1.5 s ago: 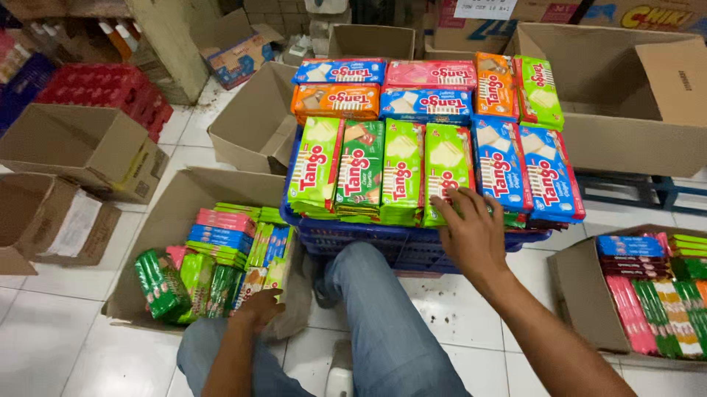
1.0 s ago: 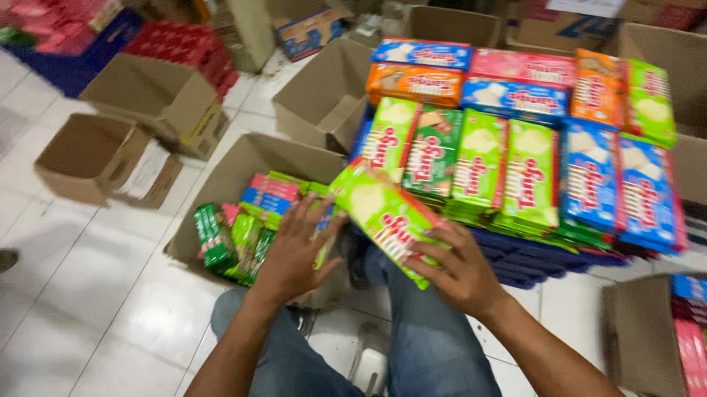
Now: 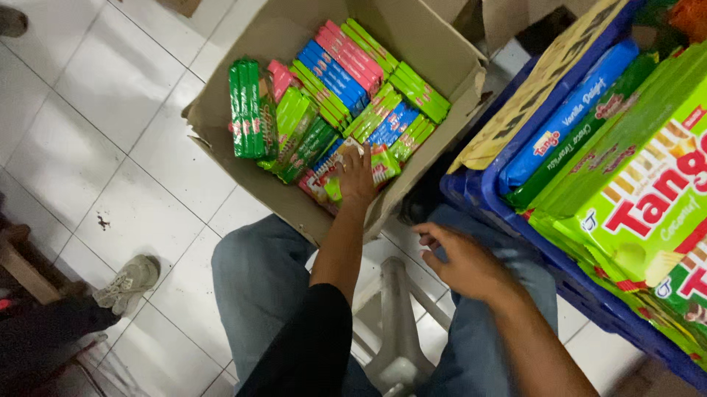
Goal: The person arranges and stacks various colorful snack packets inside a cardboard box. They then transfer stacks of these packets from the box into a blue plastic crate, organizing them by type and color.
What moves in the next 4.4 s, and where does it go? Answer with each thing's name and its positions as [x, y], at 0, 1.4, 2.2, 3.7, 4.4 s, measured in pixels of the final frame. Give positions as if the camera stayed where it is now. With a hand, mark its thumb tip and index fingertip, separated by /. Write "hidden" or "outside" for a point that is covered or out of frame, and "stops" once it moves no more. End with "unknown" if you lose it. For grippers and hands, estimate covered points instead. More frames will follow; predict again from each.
blue Tango wafer packet: hidden outside outside [330, 178] [348, 161]
left hand: [366, 169]/[366, 144] [368, 239]/[372, 217] [505, 391]/[517, 335] [338, 150]/[333, 138] [484, 277]/[484, 258]
right hand: [422, 254]/[411, 231] outside outside [483, 279]/[492, 252] outside

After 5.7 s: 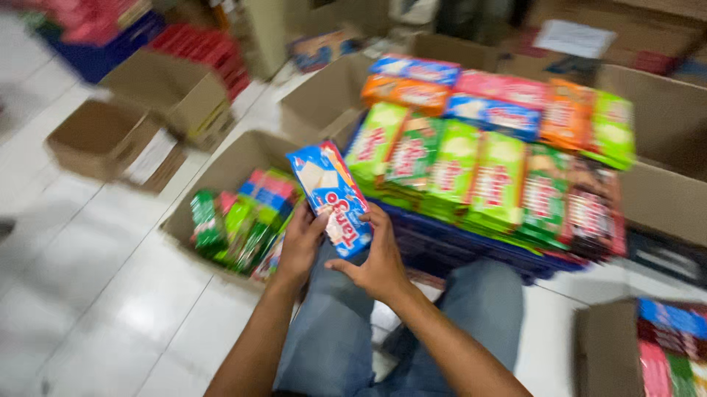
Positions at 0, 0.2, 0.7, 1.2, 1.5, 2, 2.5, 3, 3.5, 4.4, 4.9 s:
blue Tango wafer packet: [331, 198] [265, 200] [290, 241] [322, 212] stops
stack of dark brown Tango packets: [593, 207] hidden hidden hidden hidden [613, 185] [606, 203] [611, 203] [611, 203] [608, 213] [669, 236]
left hand: [330, 215]/[321, 191] [270, 214]/[260, 200] [283, 243]/[277, 242] [301, 224]/[290, 214] [324, 201]/[326, 199] [382, 238]/[382, 234] [385, 241]/[385, 237] [381, 240]/[380, 240] stops
right hand: [326, 264]/[359, 218] [292, 268]/[302, 233] [322, 259]/[319, 264] [326, 259]/[323, 270] [330, 250]/[323, 252] [567, 210]/[590, 196] [588, 227]/[619, 215] [537, 245]/[542, 208] [538, 242]/[544, 213] [579, 262]/[599, 220] [692, 282]/outside

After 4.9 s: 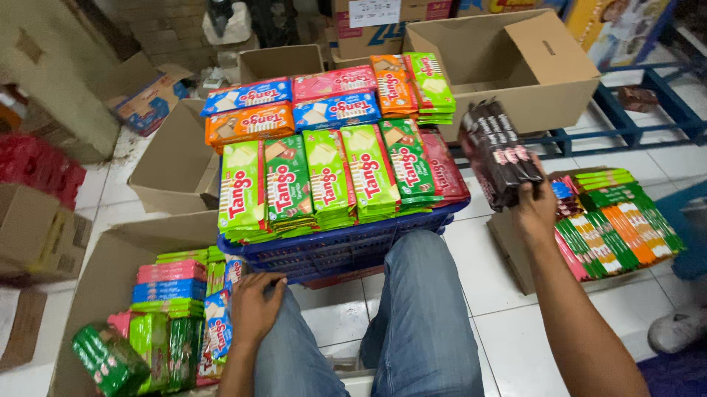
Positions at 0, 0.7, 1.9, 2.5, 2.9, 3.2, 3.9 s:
stack of dark brown Tango packets: [500, 152] [166, 345] [191, 333] stops
stack of dark green Tango packets: [407, 160] [407, 160] [407, 160] [407, 160] [416, 153] [427, 154] [292, 201]
left hand: [284, 282]/[285, 278] [155, 351]/[156, 354] [185, 271]/[192, 270] [343, 218]/[343, 181] [344, 216]/[348, 183] [343, 219]/[347, 184] [310, 264]/[270, 224]
right hand: [527, 185]/[531, 156] [182, 389]/[145, 371] [228, 326]/[221, 323] [396, 218]/[401, 156] [425, 207]/[409, 166] [433, 201]/[441, 155] [316, 264]/[297, 252]

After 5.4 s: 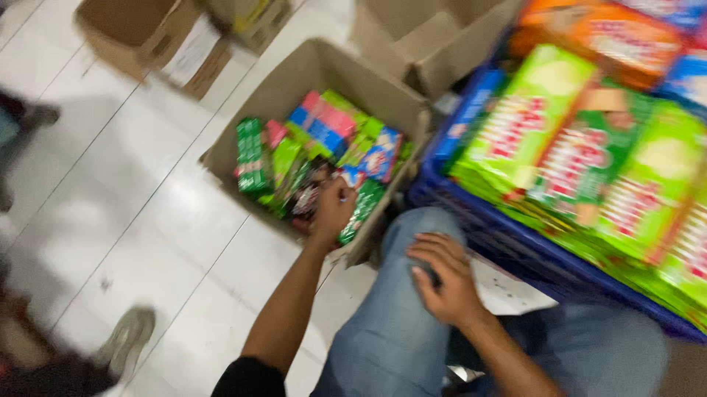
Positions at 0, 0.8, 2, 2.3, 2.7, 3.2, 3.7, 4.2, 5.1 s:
stack of lime green Tango packets: hidden outside [372, 228] [305, 180] [336, 193] [335, 199] [331, 213] stops
stack of lime green Tango packets: [650, 185] [650, 185] [650, 185] [650, 185] [650, 185] [650, 185] [650, 185] [650, 190] outside
left hand: [350, 192]/[343, 200] [615, 288]/[678, 244] [384, 285]/[354, 232] [309, 222]/[289, 189] [334, 215]/[319, 204] [332, 217]/[318, 197] [446, 209]/[434, 216] [547, 250]/[585, 220] [612, 327]/[620, 277]
right hand: [415, 267]/[407, 256] [648, 317]/outside [401, 321]/[413, 307] [370, 288]/[373, 251] [383, 277]/[385, 247] [388, 269]/[387, 246] [419, 284]/[419, 264] [581, 277]/[637, 215] [658, 363]/outside

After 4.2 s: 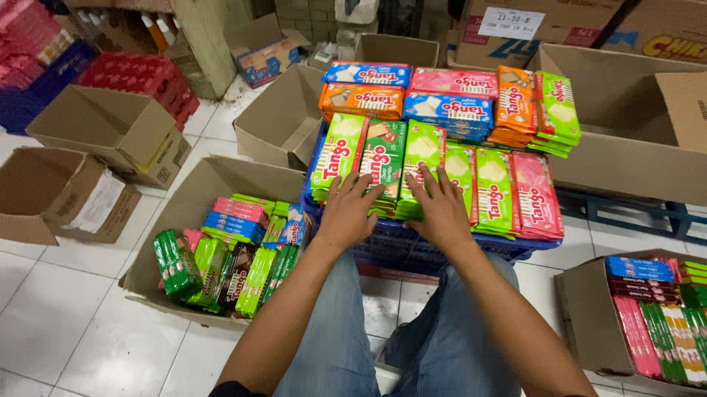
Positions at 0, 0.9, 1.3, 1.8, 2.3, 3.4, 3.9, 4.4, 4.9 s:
stack of lime green Tango packets: [422, 165] [432, 177] [242, 230] [207, 243] [245, 263] [242, 272] stops
stack of dark green Tango packets: [382, 160] [382, 160] [382, 160] [382, 160] [382, 160] [382, 160] [387, 159] [423, 190] [214, 235]
left hand: [373, 215]/[381, 188] [388, 227]/[387, 202] [245, 260]/[209, 226] [211, 263]/[186, 244] [245, 279]/[230, 258] [229, 337]/[184, 322] [223, 356]/[207, 340] [206, 373]/[198, 353] [176, 364]/[162, 338]
right hand: [409, 228]/[407, 176] [426, 240]/[456, 194] [277, 281]/[250, 290] [251, 265]/[244, 237] [245, 263]/[236, 246] [289, 258]/[297, 251] [362, 224]/[356, 171] [409, 208]/[439, 185] [223, 286]/[241, 225]

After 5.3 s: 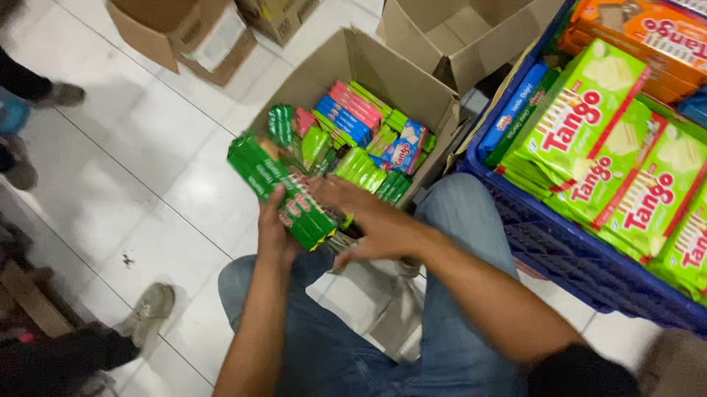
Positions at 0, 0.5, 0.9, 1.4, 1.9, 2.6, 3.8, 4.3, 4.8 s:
stack of dark green Tango packets: [283, 191] [384, 181] [389, 192] [381, 198] stops
stack of lime green Tango packets: [580, 112] [580, 112] [580, 112] [580, 112] [593, 131] [323, 183] [339, 167] stops
small bunch of lime green packets: [398, 117] [398, 117] [398, 117] [398, 117] [398, 117] [398, 117] [360, 77] [373, 85] [373, 85]
left hand: [282, 182]/[278, 171] [381, 204]/[374, 166] [383, 207]/[379, 202] [346, 242]/[340, 217] [340, 247]/[334, 223] [321, 169]/[310, 163] [304, 139]/[276, 115] [315, 122]/[283, 91] [315, 124]/[285, 95]
right hand: [328, 272]/[308, 189] [392, 150]/[395, 124] [363, 197]/[356, 179] [424, 211]/[428, 177] [548, 204]/[570, 144] [353, 265]/[321, 219] [365, 92]/[369, 74] [398, 112]/[404, 105] [397, 136]/[415, 132]

